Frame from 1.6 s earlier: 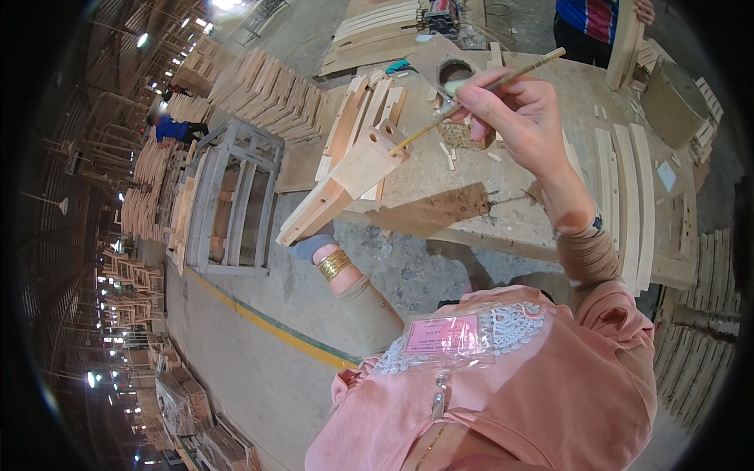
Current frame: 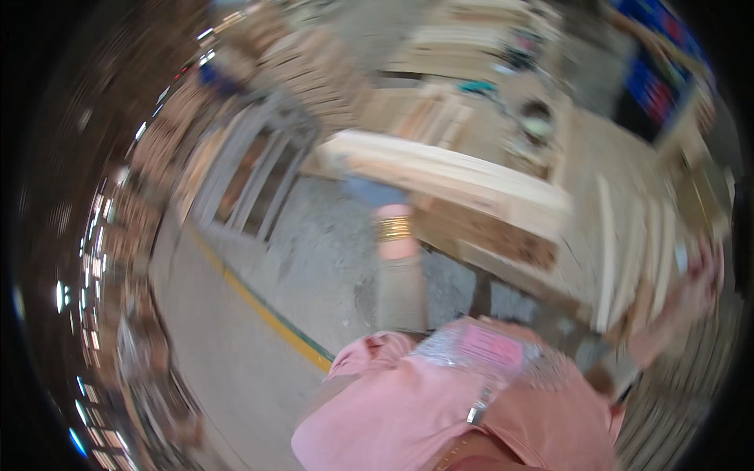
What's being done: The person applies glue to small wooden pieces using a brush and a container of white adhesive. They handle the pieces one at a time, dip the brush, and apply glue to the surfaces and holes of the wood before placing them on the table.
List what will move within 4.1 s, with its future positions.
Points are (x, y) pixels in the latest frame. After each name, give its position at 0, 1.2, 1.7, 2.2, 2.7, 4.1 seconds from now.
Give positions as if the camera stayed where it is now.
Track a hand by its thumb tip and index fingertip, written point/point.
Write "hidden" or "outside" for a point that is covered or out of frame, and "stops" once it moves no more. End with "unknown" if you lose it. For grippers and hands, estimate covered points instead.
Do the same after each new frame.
bundle of curved wooden slats: (448, 179) (440, 201) (495, 187) (608, 210) (601, 228) (587, 208)
thin glue brush: hidden hidden (644, 215) (688, 324) (685, 333) (546, 215)
left hand: (346, 162)/(357, 140) (394, 144)/(419, 133) (447, 118)/(474, 114) (611, 133)/(609, 133) (606, 177)/(582, 167) (452, 225)/(451, 223)
right hand: (712, 258)/(712, 242) (609, 243)/(610, 222) (626, 229)/(633, 211) (668, 313)/(685, 309) (662, 325)/(678, 321) (527, 220)/(539, 190)

